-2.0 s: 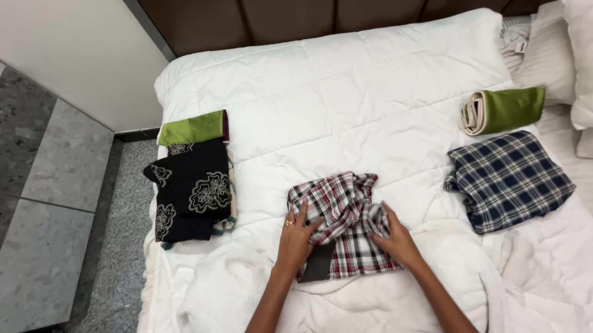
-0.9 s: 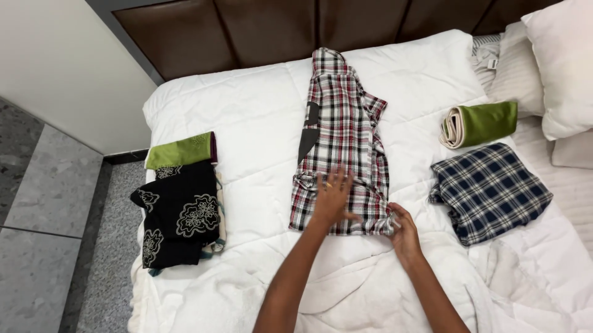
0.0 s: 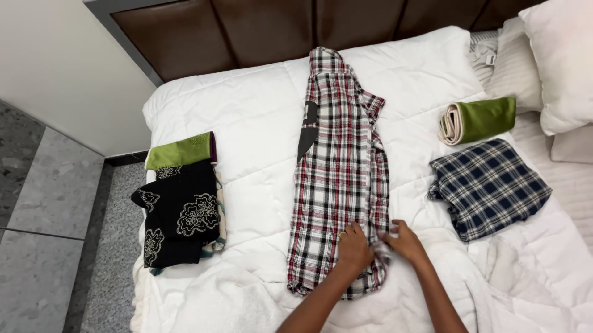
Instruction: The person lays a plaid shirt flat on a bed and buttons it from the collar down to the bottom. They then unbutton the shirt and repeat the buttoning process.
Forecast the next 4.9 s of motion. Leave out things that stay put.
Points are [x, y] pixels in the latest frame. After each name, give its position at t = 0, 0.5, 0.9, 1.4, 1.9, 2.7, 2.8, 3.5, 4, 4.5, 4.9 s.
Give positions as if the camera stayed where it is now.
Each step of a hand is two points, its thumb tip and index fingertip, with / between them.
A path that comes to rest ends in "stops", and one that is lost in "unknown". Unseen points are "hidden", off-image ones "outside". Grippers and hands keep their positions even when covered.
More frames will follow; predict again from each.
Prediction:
red, white and black plaid shirt: [340, 180] [347, 187] [358, 230] [356, 217] [348, 190] [333, 185] [332, 183] [335, 183] stops
left hand: [374, 247]/[354, 224] [249, 196]/[258, 195] [258, 320]/[252, 310] [355, 163]/[357, 160] [265, 122]/[260, 116] [308, 151]/[299, 134] [306, 150]/[298, 134] [323, 110]/[321, 107] [321, 115]/[321, 114] stops
right hand: [381, 233]/[394, 221] [445, 219]/[444, 210] [486, 287]/[493, 279] [361, 178]/[359, 169] [398, 136]/[398, 123] [334, 150]/[344, 132] [328, 143]/[343, 128] [331, 105]/[334, 111] [323, 113]/[328, 113] [322, 119]/[328, 121] [325, 122]/[332, 121]

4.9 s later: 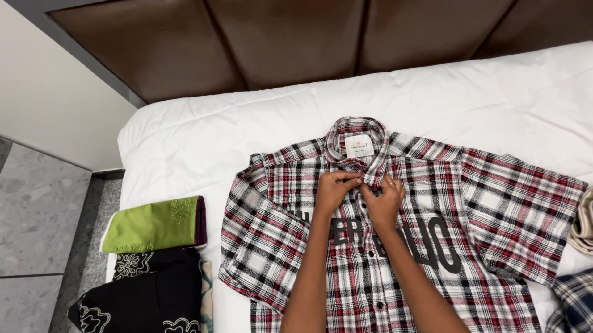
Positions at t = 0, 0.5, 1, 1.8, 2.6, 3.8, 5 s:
red, white and black plaid shirt: [377, 294] [379, 291] [382, 312] [382, 311] [382, 313] [382, 322] [378, 313]
left hand: [360, 181]/[360, 174] [355, 175]/[354, 169] [359, 206]/[352, 196] [357, 209]/[357, 209] [362, 215]/[360, 211] [364, 257]/[363, 249] [363, 266]/[361, 261]
right hand: [362, 186]/[373, 185] [366, 189]/[362, 181] [367, 208]/[373, 190] [368, 215]/[369, 210] [367, 218]/[369, 219] [372, 263]/[370, 248] [368, 268]/[371, 269]

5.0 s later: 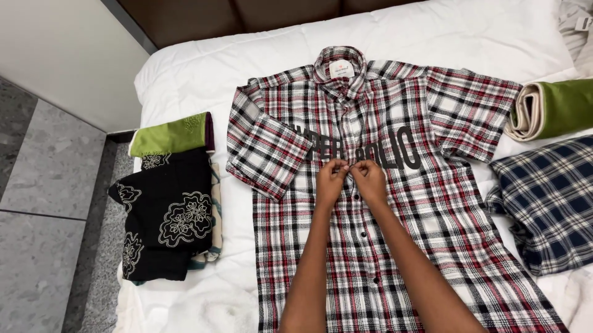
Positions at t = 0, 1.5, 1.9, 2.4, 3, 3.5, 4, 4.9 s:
red, white and black plaid shirt: [359, 202] [364, 211] [365, 210] [365, 209] [365, 210] [364, 213] [374, 216] [374, 222]
left hand: [347, 166]/[346, 164] [352, 202]/[352, 201] [353, 203]/[353, 201] [354, 205]/[354, 201] [354, 205]/[352, 202] [354, 210]/[353, 205] [367, 238]/[361, 233] [366, 245]/[368, 245]
right hand: [351, 167]/[354, 169] [358, 209]/[360, 205] [359, 207]/[361, 207] [362, 208]/[362, 208] [359, 216]/[360, 211] [359, 217]/[358, 210] [375, 238]/[376, 232] [373, 247]/[376, 247]

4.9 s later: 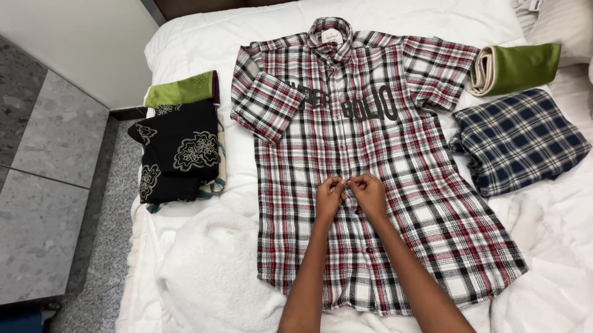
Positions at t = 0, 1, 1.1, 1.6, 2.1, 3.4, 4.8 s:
left hand: [344, 181]/[345, 183] [350, 201]/[350, 203] [357, 210]/[355, 212] [354, 217]/[354, 216] [353, 218]/[353, 214] [366, 258]/[365, 259] [364, 259]/[365, 264]
right hand: [349, 183]/[352, 183] [362, 207]/[356, 199] [364, 216]/[363, 207] [360, 223]/[363, 220] [361, 221]/[365, 221] [374, 264]/[376, 257] [367, 268]/[371, 263]

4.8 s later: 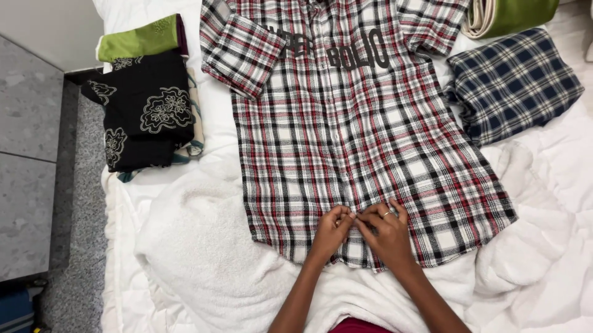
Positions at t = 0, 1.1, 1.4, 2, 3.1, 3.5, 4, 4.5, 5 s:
red, white and black plaid shirt: [340, 116] [340, 114] [339, 113] [336, 125] [327, 118] [323, 129] [330, 123] stops
folded navy plaid garment: [512, 85] [512, 85] [512, 85] [512, 85] [512, 85] [512, 85] [512, 85] [512, 85] [536, 95]
left hand: [354, 215]/[355, 219] [275, 246]/[274, 224] [250, 222]/[254, 212] [250, 257]/[252, 251] outside [206, 27]/[197, 17] [287, 104]/[269, 84] [292, 111]/[270, 89] [293, 111]/[272, 88]
right hand: [357, 223]/[361, 218] [474, 195]/[500, 176] [501, 187]/[506, 177] [517, 173]/[516, 158] [334, 139]/[339, 124] [332, 138]/[335, 123] [377, 84]/[391, 67] [507, 84]/[552, 77] [577, 97]/[579, 96]

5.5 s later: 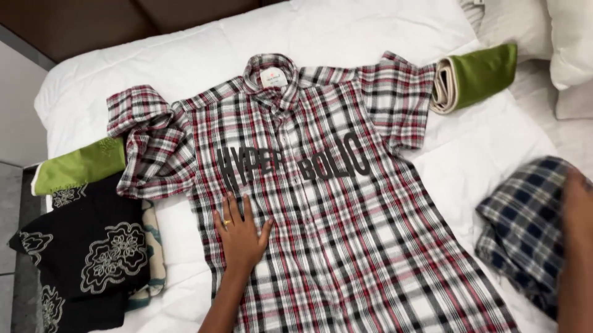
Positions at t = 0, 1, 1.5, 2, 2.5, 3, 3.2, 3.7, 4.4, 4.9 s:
red, white and black plaid shirt: [308, 217] [308, 217] [304, 213] [307, 217] [309, 219] [309, 235] [309, 235] [318, 277] [321, 263] [320, 258]
folded navy plaid garment: [536, 227] [516, 240] stops
folded green cloth with cream lining: [474, 78] [530, 206] [538, 201] stops
left hand: [269, 219]/[242, 196] [243, 190]/[226, 188] [227, 153]/[213, 135] [229, 155]/[218, 139] [231, 158]/[220, 142] [297, 225]/[277, 194] [316, 263]/[305, 236] outside outside outside
right hand: [548, 159]/[566, 176] [497, 194]/[504, 158] [402, 92]/[411, 87] [355, 133]/[351, 109] [405, 100]/[401, 78] [302, 245]/[302, 204] [318, 283]/[309, 249] outside outside outside

